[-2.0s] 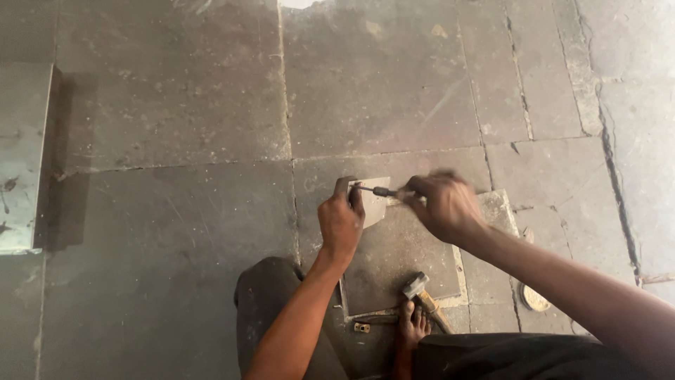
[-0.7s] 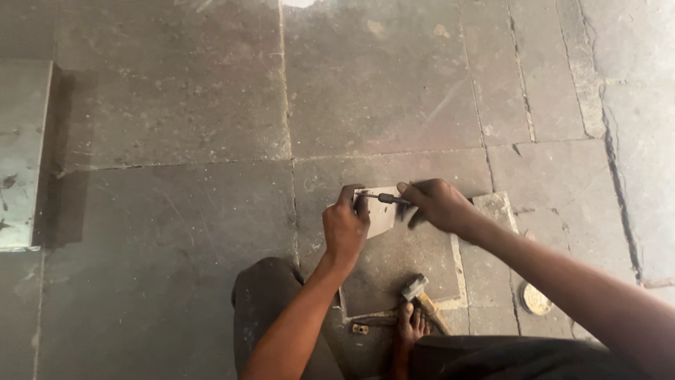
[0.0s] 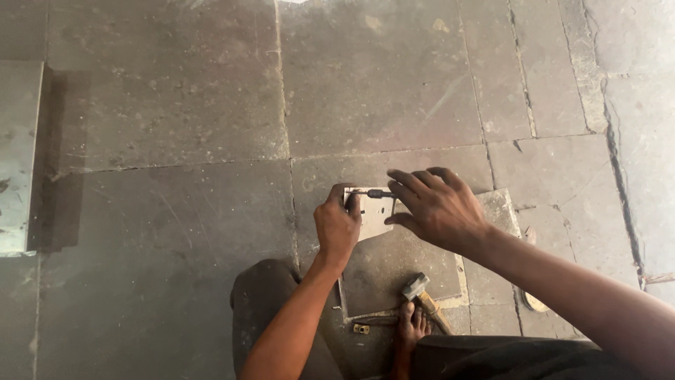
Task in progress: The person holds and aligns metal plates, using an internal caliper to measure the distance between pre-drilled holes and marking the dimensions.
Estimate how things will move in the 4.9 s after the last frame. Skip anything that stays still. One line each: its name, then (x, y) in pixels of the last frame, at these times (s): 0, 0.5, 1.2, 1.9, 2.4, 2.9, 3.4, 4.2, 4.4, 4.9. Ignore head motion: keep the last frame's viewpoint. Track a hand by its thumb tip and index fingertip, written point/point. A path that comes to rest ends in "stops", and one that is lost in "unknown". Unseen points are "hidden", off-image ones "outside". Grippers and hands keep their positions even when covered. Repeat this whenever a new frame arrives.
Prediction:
right hand: (386, 215)/(396, 185) (382, 205)/(394, 181) (397, 184)/(402, 204) (392, 193)/(401, 174) (390, 191)/(400, 178) (390, 205)/(398, 188) (389, 200)/(400, 187) (386, 216)/(393, 182) (391, 191)/(400, 201) (394, 184)/(394, 208)

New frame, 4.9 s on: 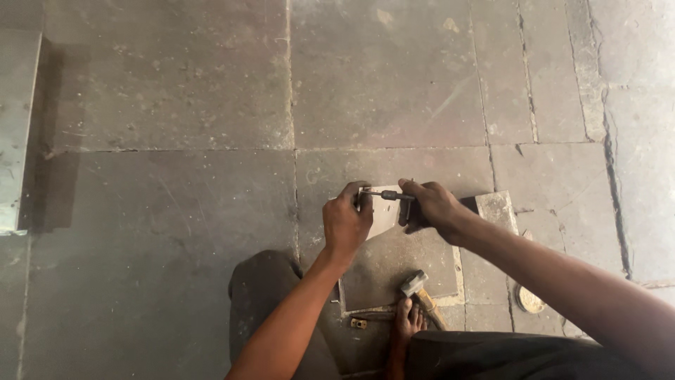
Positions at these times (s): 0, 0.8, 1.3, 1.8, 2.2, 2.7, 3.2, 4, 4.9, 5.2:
small metal plate with drilled holes: (380, 212) (387, 276) (367, 272) (374, 285) (378, 296) (360, 301) (370, 310) (374, 307) (375, 321) (369, 320)
T-handle tap wrench: (391, 195) (519, 281) (475, 258) (441, 234) (447, 246) (422, 253) (431, 262) (452, 274) (455, 292) (447, 288)
left hand: (369, 195)/(367, 184) (397, 226)/(403, 246) (372, 236)/(379, 254) (380, 245)/(376, 257) (382, 255)/(381, 266) (359, 263)/(359, 279) (362, 261)/(365, 276) (376, 257)/(378, 273) (376, 270)/(372, 281) (367, 270)/(365, 281)
right hand: (400, 180)/(398, 205) (554, 336)/(563, 264) (493, 287)/(488, 244) (440, 249)/(453, 226) (435, 257)/(446, 234) (416, 274)/(420, 239) (423, 271)/(422, 252) (446, 298)/(443, 264) (437, 277)/(429, 262) (417, 281)/(420, 256)

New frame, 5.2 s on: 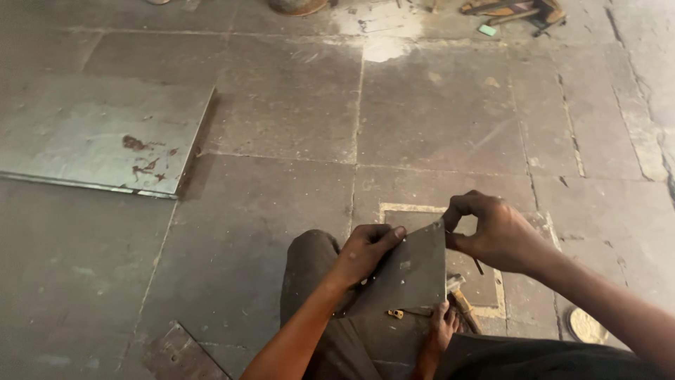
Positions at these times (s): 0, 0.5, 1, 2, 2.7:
T-handle tap wrench: (466, 248) (460, 236) (453, 226) (463, 231) (457, 233)
right hand: (440, 238)/(445, 224) (441, 244)/(446, 228) (444, 242)/(445, 227) (451, 246)/(461, 233) (450, 246)/(450, 232)

